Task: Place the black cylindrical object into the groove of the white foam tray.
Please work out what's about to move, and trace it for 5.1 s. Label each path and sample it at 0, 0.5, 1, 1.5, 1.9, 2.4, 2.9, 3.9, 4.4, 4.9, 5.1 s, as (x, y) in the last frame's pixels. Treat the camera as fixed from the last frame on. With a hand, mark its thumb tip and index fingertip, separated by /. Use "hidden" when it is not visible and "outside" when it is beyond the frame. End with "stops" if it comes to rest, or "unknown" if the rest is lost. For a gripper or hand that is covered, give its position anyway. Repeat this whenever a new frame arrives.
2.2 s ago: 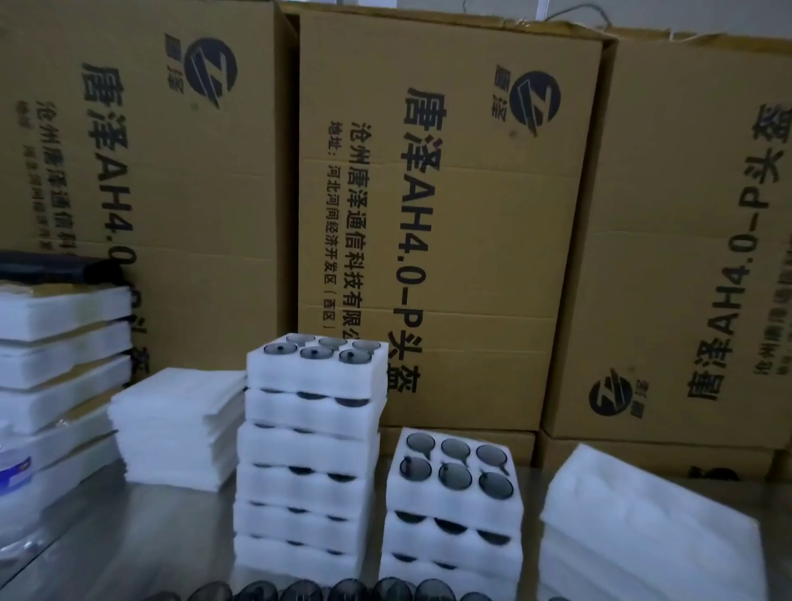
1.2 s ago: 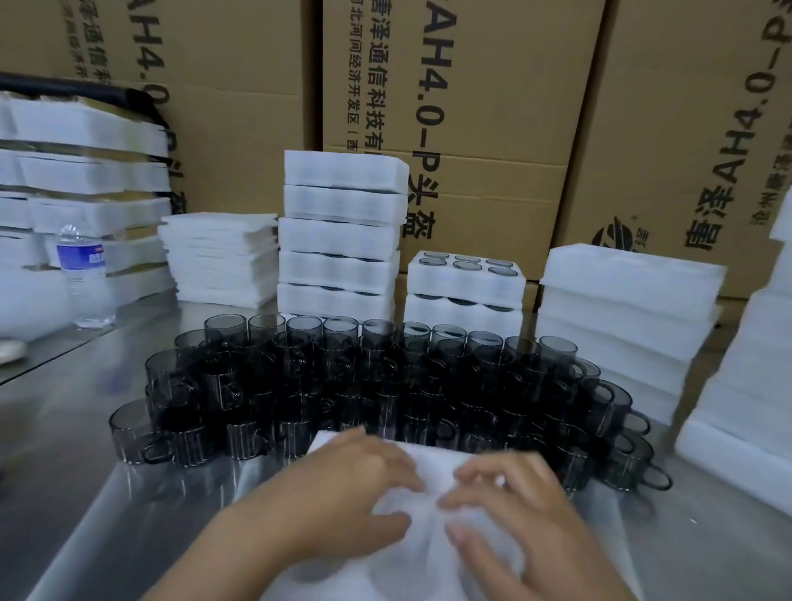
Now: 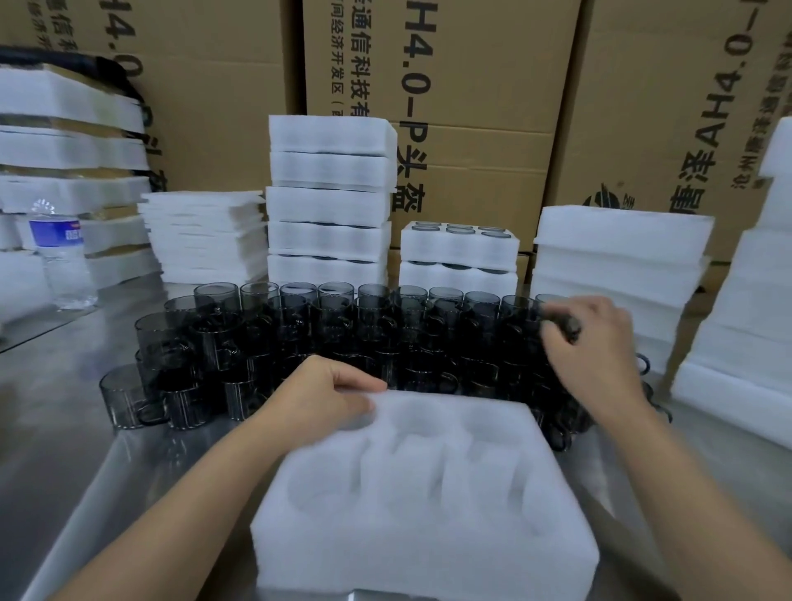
smoky black glass mug: hidden (605, 353) (490, 288) (403, 325) (388, 339) (390, 347) (395, 351) (359, 394) (355, 401) (353, 415) (358, 415)
left hand: (373, 404)/(389, 390) (372, 402)/(388, 390) (384, 372)/(397, 372) (382, 336)/(385, 311) (362, 335)/(365, 319) (357, 337)/(383, 320) (366, 350)/(378, 323) (344, 369)/(354, 379) (335, 382)/(352, 392) (350, 398)/(364, 380) (371, 399)/(385, 391)
right hand: (549, 323)/(540, 308) (588, 360)/(601, 345) (479, 307)/(490, 300) (390, 364)/(414, 286) (394, 371)/(392, 307) (377, 386)/(388, 309) (378, 395)/(394, 300) (370, 412)/(364, 350) (367, 412)/(357, 359) (378, 415)/(359, 409) (394, 392)/(380, 387)

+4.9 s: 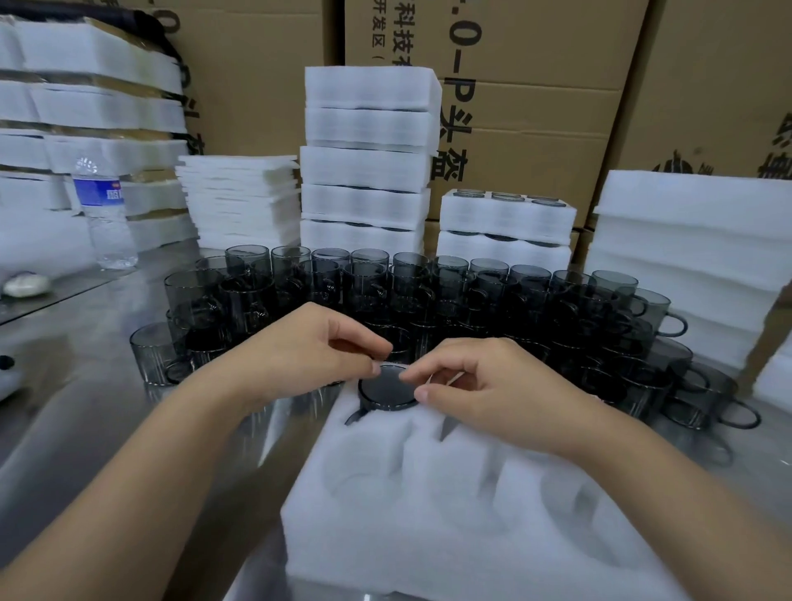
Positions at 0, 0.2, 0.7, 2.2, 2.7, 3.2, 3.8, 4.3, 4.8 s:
smoky black glass mug: hidden hidden (510, 359) (435, 329) (429, 326) (434, 319) (423, 314) (420, 312) (438, 312)
left hand: (382, 370)/(399, 351) (406, 373)/(423, 365) (414, 381)/(431, 382) (397, 297)/(410, 304) (413, 314)/(412, 303) (411, 334)/(411, 295) (416, 347)/(393, 263) (434, 352)/(385, 242) (426, 324)/(412, 263)
right hand: (414, 390)/(393, 382) (433, 366)/(417, 359) (490, 363)/(487, 356) (455, 323)/(453, 324) (442, 345)/(436, 335) (426, 360)/(446, 273) (432, 347)/(444, 288) (433, 352)/(433, 268) (433, 356)/(441, 270)

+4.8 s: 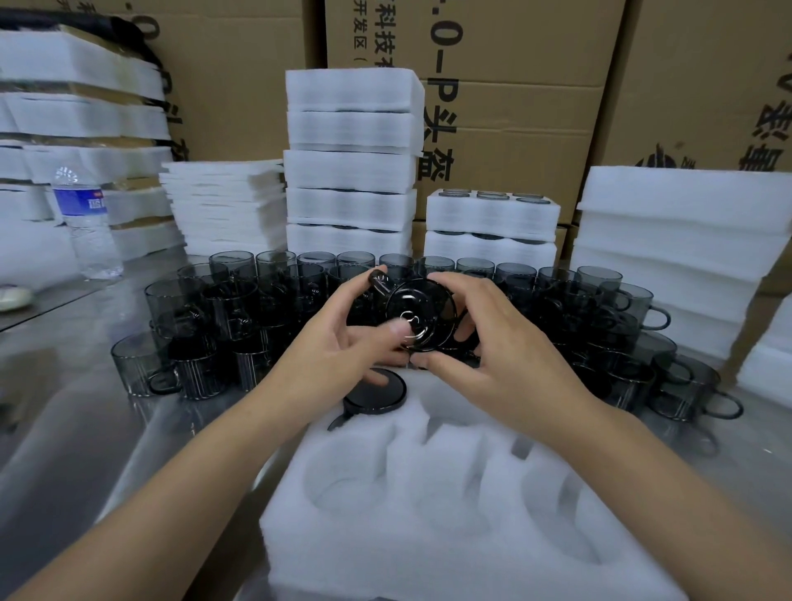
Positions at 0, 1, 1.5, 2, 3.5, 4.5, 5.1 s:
smoky black glass mug: (418, 313) (462, 368) (458, 384) (460, 387) (459, 393) (458, 402) (454, 402)
left hand: (405, 327)/(392, 265) (429, 364)/(436, 356) (430, 381)/(443, 376) (437, 399)/(449, 371) (425, 431)/(438, 436) (442, 434)/(453, 383) (443, 419)/(448, 381)
right hand: (415, 358)/(421, 271) (463, 382)/(430, 313) (465, 404)/(423, 337) (471, 410)/(416, 344) (451, 311)/(440, 367) (422, 395)/(432, 384) (525, 330)/(540, 339)

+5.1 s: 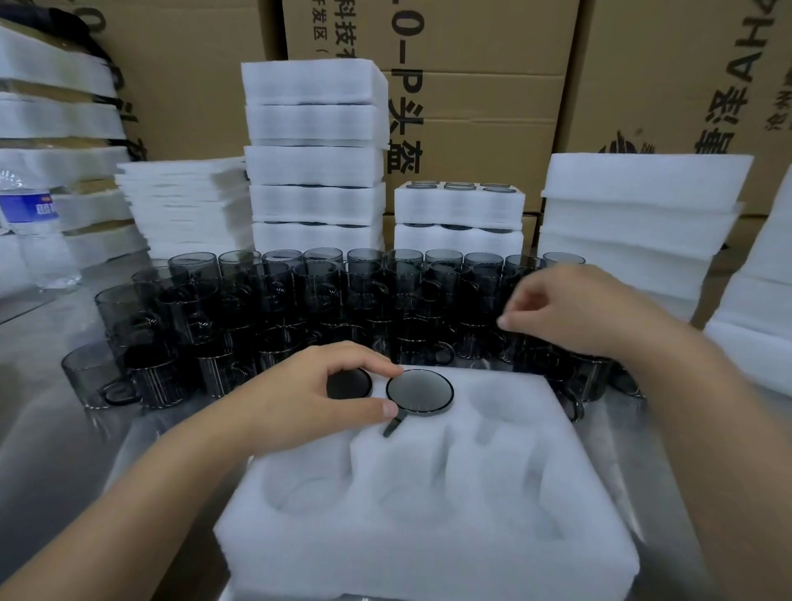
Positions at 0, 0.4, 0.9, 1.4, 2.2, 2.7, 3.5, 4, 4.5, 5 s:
smoky black glass mug: (557, 382) (563, 383) (531, 354) (383, 314) (389, 321) (391, 326) (395, 332) (409, 330) (416, 329) (417, 329)
left hand: (406, 411)/(412, 373) (403, 409)/(411, 372) (398, 406)/(412, 372) (381, 332)/(363, 290) (376, 338)/(362, 319) (371, 328)/(374, 319) (373, 346)/(368, 324) (390, 389)/(385, 323) (401, 406)/(391, 306) (388, 399)/(392, 295)
right hand: (487, 318)/(503, 326) (557, 400)/(535, 380) (557, 346)/(550, 358) (400, 324)/(395, 318) (411, 323)/(388, 281) (390, 350)/(374, 285) (367, 378)/(372, 284) (374, 356)/(386, 308) (373, 353)/(406, 312) (374, 353)/(397, 301)

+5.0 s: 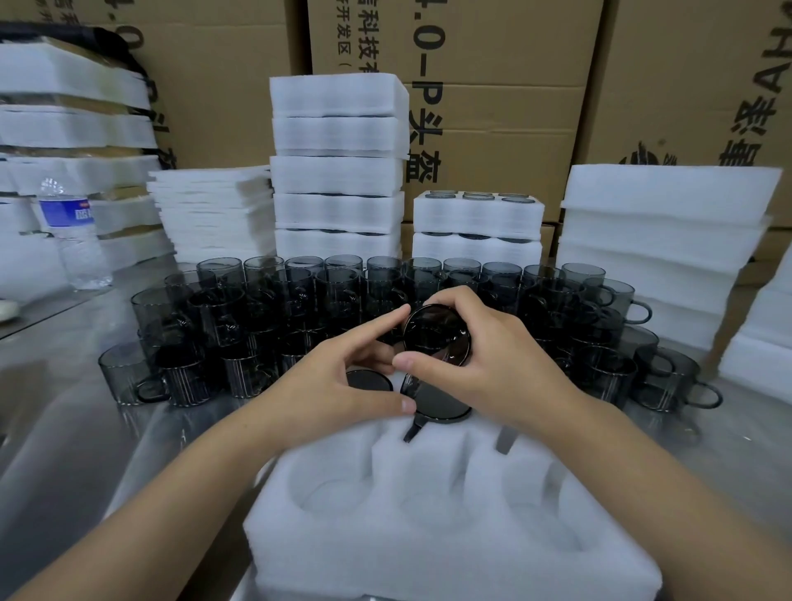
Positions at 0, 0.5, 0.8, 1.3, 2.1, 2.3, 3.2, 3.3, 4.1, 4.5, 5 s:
white foam tray with six grooves: (439, 483) (439, 483) (439, 483) (439, 483) (439, 483) (439, 483) (439, 483) (439, 483) (477, 495) (491, 478) (481, 469)
smoky black glass mug: (365, 385) (365, 385) (365, 385) (365, 385) (365, 385) (365, 385) (365, 385) (365, 385) (377, 404) (401, 389) (394, 384)
smoky black glass mug: (438, 400) (438, 400) (438, 400) (438, 400) (438, 400) (438, 400) (438, 400) (438, 400) (466, 411) (482, 396) (473, 391)
smoky black glass mug: (437, 337) (432, 335) (448, 337) (539, 375) (528, 393) (524, 408) (524, 408) (524, 408) (557, 426) (569, 412) (556, 406)
smoky black glass mug: hidden hidden hidden hidden hidden hidden hidden hidden (358, 353) (357, 351) (365, 328)
left hand: (408, 405)/(413, 303) (404, 397)/(408, 304) (416, 406)/(414, 314) (423, 411)/(424, 349) (418, 405)/(422, 357) (420, 406)/(423, 359) (405, 359)/(401, 338) (343, 332)/(367, 325) (361, 378)/(372, 347) (356, 359)/(374, 344) (357, 314)/(371, 294)
right hand: (397, 359)/(419, 309) (423, 379)/(416, 283) (432, 370)/(411, 301) (557, 390)/(498, 351) (534, 425)/(487, 377) (518, 384)/(481, 361) (470, 332)/(462, 324) (458, 342)/(443, 329) (455, 398)/(453, 402) (473, 384)/(459, 388) (461, 373)/(449, 379)

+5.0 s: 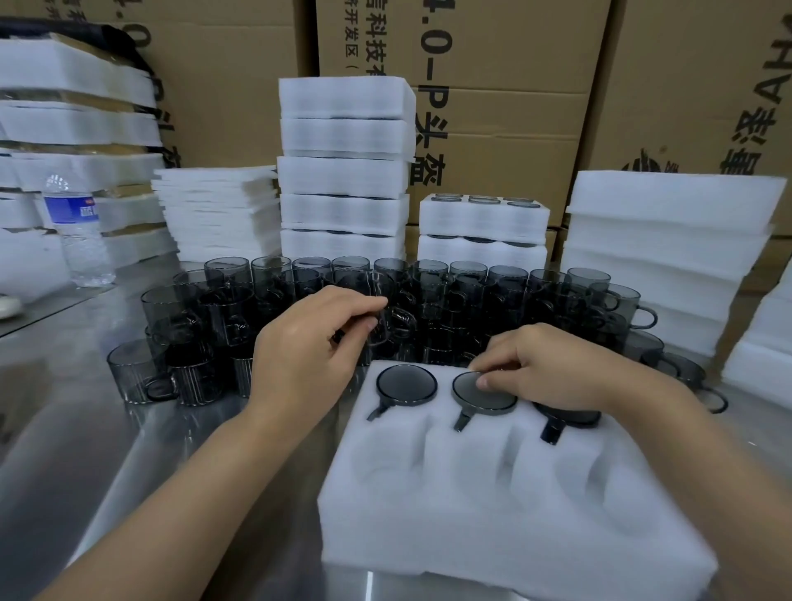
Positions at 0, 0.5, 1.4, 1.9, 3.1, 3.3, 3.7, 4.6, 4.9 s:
white foam tray with six grooves: (495, 471) (478, 467) stops
smoky black glass mug: (567, 409) (540, 404) (540, 404) (540, 404) (540, 404) (540, 404) (540, 404) hidden hidden
smoky black glass mug: (377, 330) (412, 315) (433, 318) (435, 317) (438, 317) (441, 326) (421, 333) (384, 414) (383, 430)
left hand: (370, 315)/(384, 295) (402, 332)/(423, 326) (435, 390)/(414, 258) (440, 400)/(423, 272) (424, 384)/(415, 283) (412, 364)/(413, 298) (370, 324)/(405, 291) (402, 374)/(408, 319) (396, 351)/(409, 326)
right hand: (470, 376)/(459, 381) (472, 288)/(438, 268) (454, 321)/(444, 294) (452, 325)/(437, 301) (425, 358)/(427, 285) (434, 352)/(438, 297) (428, 369)/(426, 302) (405, 438)/(404, 402) (408, 457)/(411, 436)

